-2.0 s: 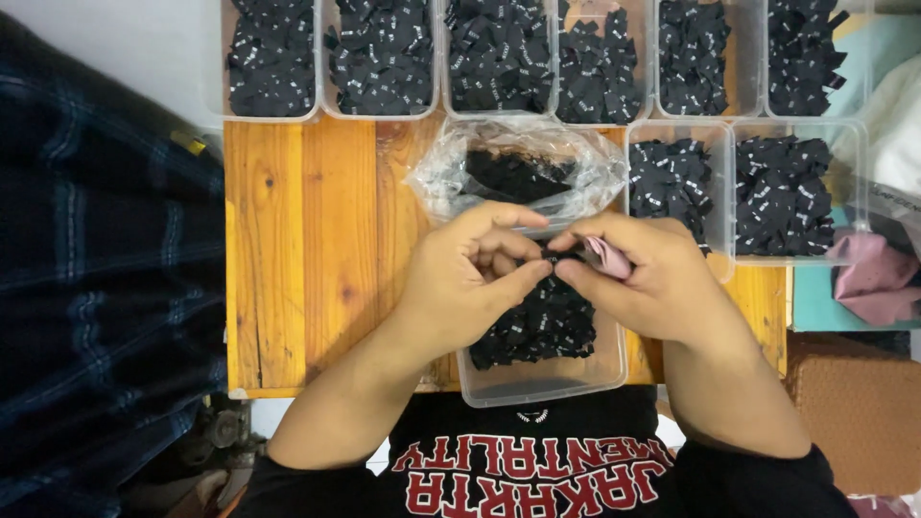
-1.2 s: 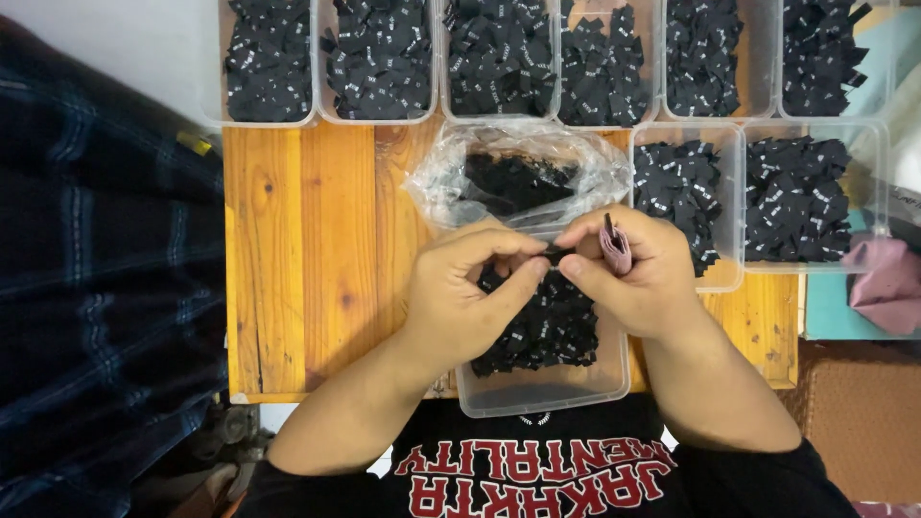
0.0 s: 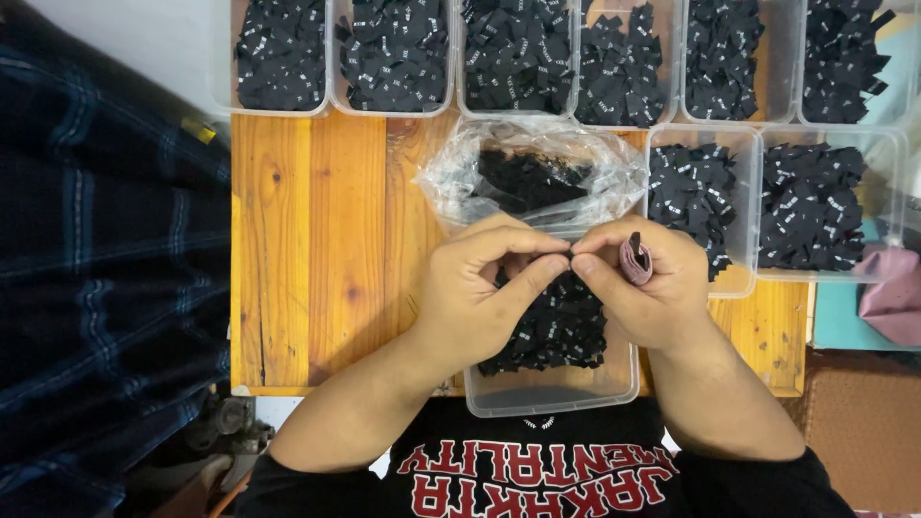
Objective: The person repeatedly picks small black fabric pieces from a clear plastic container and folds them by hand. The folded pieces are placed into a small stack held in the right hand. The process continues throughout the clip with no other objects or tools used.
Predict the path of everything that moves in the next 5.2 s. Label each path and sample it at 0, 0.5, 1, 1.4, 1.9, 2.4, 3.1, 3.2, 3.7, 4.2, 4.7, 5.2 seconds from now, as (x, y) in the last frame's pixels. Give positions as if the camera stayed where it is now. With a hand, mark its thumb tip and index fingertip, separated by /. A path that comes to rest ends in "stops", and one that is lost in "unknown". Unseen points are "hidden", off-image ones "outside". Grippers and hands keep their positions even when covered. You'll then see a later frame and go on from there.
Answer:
thread snips with pink-wrapped handle: (636, 259) (578, 262) (565, 261) (567, 260) (601, 244) (611, 259) (625, 257) (630, 257) (644, 242) (628, 254) stops
small black fabric label: (568, 253) (529, 246) (537, 246) (537, 247) (551, 248) (553, 251) (564, 263) (565, 264) (578, 245) (569, 258) stops
left hand: (567, 257)/(568, 244) (527, 239)/(527, 242) (535, 245)/(536, 244) (540, 246)/(538, 246) (556, 252)/(547, 237) (556, 260)/(542, 205) (561, 270)/(556, 216) (560, 270)/(558, 223) (560, 268)/(556, 227) (567, 270)/(568, 244) (566, 263)/(566, 255) (567, 262)/(564, 250)
right hand: (574, 255)/(575, 248) (577, 267)/(557, 251) (560, 267)/(550, 257) (563, 264)/(551, 257) (598, 254)/(577, 243) (569, 260)/(571, 257) (577, 258)/(575, 255) (576, 253)/(576, 248) (592, 242)/(585, 240) (572, 254)/(575, 247) (578, 248)/(578, 246) (577, 241)/(576, 239)

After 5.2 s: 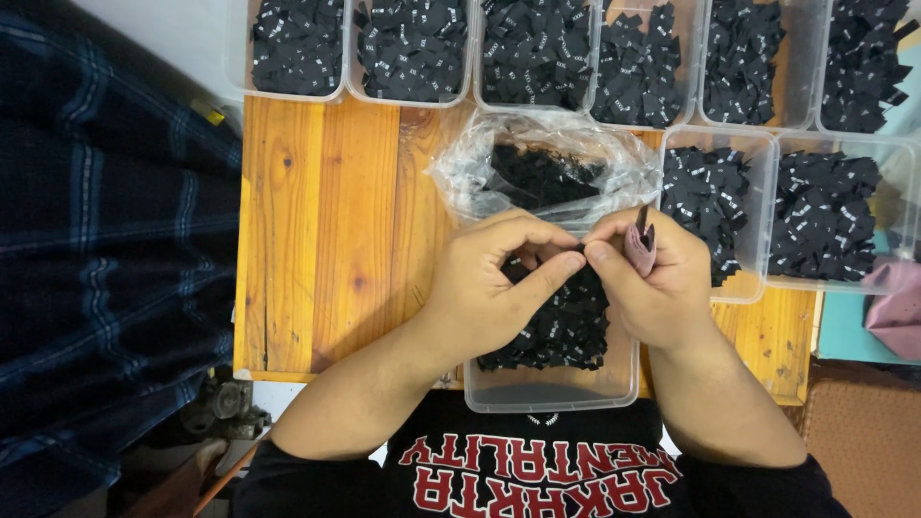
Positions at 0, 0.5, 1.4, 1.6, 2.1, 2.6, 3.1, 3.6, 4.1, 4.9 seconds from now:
thread snips with pink-wrapped handle: (640, 246) (632, 247) (583, 263) (587, 264) (593, 267) stops
small black fabric label: (580, 249) (569, 239) (547, 243) (548, 243) (556, 249) (559, 260) stops
left hand: (580, 255)/(577, 243) (561, 237)/(560, 230) (550, 241)/(551, 247) (551, 240)/(553, 246) (558, 250)/(557, 245) (560, 264)/(561, 257) stops
right hand: (588, 237)/(588, 234) (594, 250)/(582, 230) (576, 262)/(556, 250) (580, 256)/(558, 253) (581, 266)/(564, 260) (578, 274)/(562, 262) (580, 279)/(564, 263) (582, 284)/(564, 265) (586, 277)/(566, 268) (583, 277)/(566, 272)

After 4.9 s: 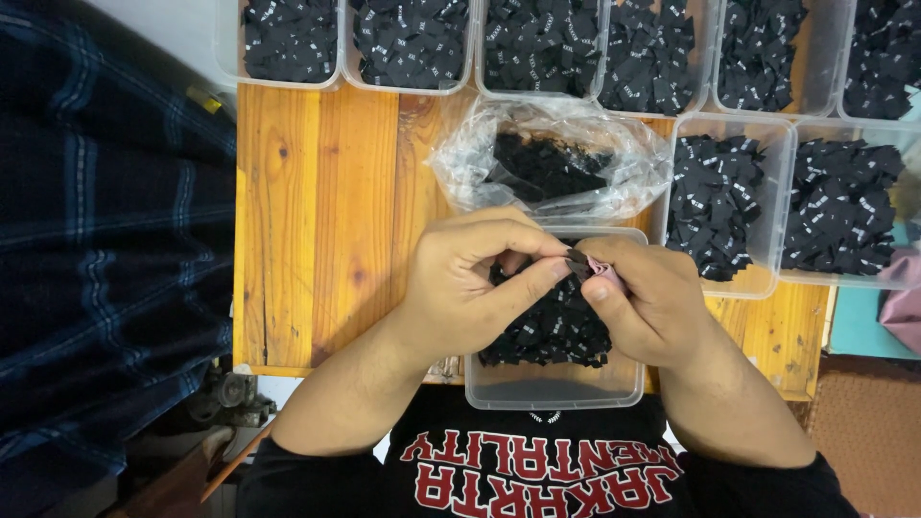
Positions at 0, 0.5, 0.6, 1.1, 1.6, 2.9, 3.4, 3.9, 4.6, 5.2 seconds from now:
small black fabric label: (568, 258) (566, 256) (567, 256) (566, 255) (569, 256) (566, 260) (561, 244) stops
left hand: (570, 259)/(571, 256) (570, 258)/(570, 255) (569, 256)/(570, 253) (570, 256)/(570, 253) (568, 258)/(570, 253) (568, 262)/(573, 258) (560, 244)/(562, 239) (553, 235)/(561, 235) stops
right hand: (590, 272)/(572, 267) (588, 271)/(573, 263) (589, 270)/(572, 263) (588, 269)/(573, 266) (600, 259)/(579, 258) (583, 273)/(572, 266) (602, 257)/(581, 254) (587, 261)/(573, 256) stops

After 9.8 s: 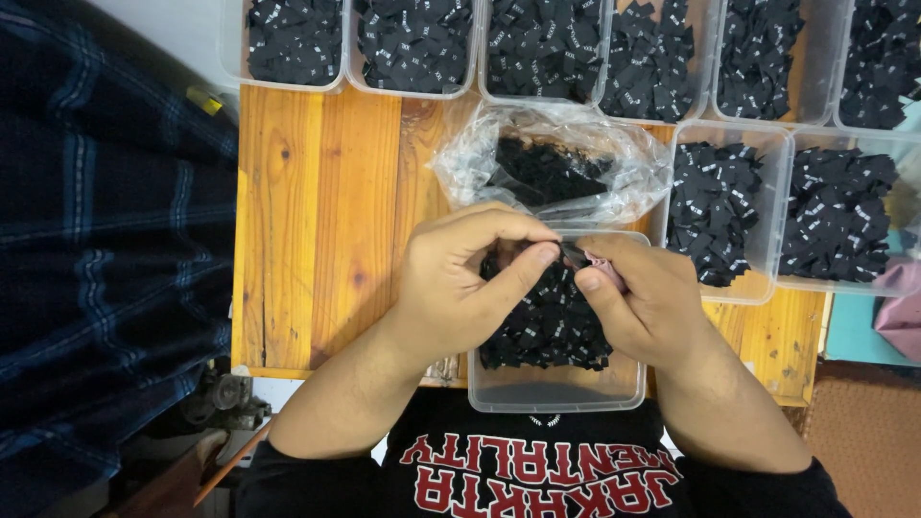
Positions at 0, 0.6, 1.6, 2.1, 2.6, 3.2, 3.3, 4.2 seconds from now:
thread snips with pink-wrapped handle: (597, 263) (596, 263) (591, 268) (591, 269) (605, 254) (609, 247) (609, 246) (633, 255)
small black fabric label: (560, 245) (559, 245) (551, 254) (551, 256) (532, 225) (530, 221) (531, 221) (575, 247)
left hand: (553, 244)/(560, 238) (557, 247)/(559, 240) (546, 252)/(551, 251) (545, 254)/(552, 256) (517, 216)/(540, 211) (509, 210)/(540, 201) (509, 211)/(540, 203) (551, 259)/(567, 240)
right hand: (583, 256)/(572, 253) (580, 262)/(568, 257) (579, 268)/(570, 265) (577, 267)/(569, 267) (593, 258)/(579, 233) (598, 249)/(603, 210) (596, 246)/(599, 202) (590, 249)/(596, 240)

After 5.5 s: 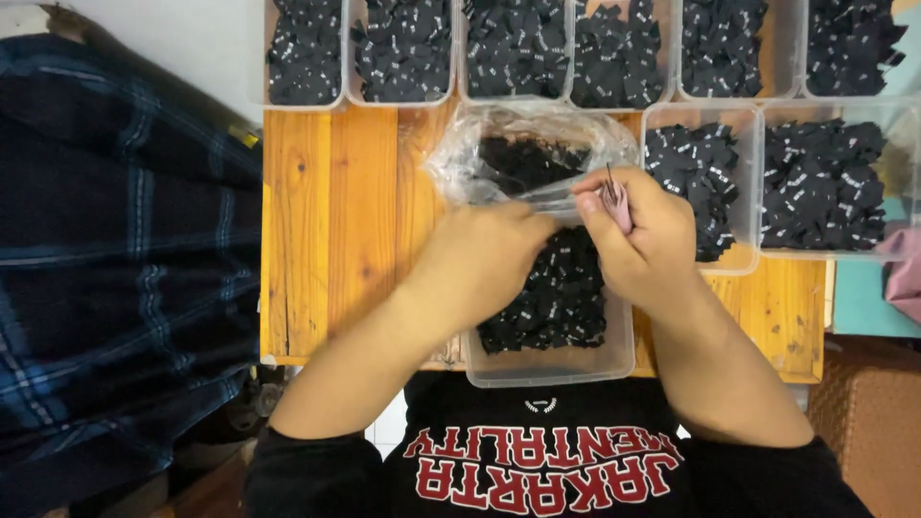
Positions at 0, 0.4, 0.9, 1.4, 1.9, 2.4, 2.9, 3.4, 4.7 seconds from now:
thread snips with pink-wrapped handle: (616, 201) (607, 200) (617, 209) (620, 213) (622, 237) (645, 220) (640, 233) (650, 219) (646, 229)
left hand: (534, 242)/(547, 234) (489, 260)/(500, 263) (480, 286)/(484, 298) (475, 287)/(478, 296) (556, 244)/(555, 235) (573, 233)/(571, 244) (571, 237)/(571, 246) (567, 227)/(567, 230) (565, 228)/(569, 222)
right hand: (588, 192)/(579, 186) (579, 193)/(575, 188) (584, 199)/(579, 202) (586, 200)/(578, 201) (569, 241)/(570, 225) (591, 214)/(588, 211) (579, 228)/(586, 223) (596, 213)/(599, 214) (597, 210)/(595, 216)

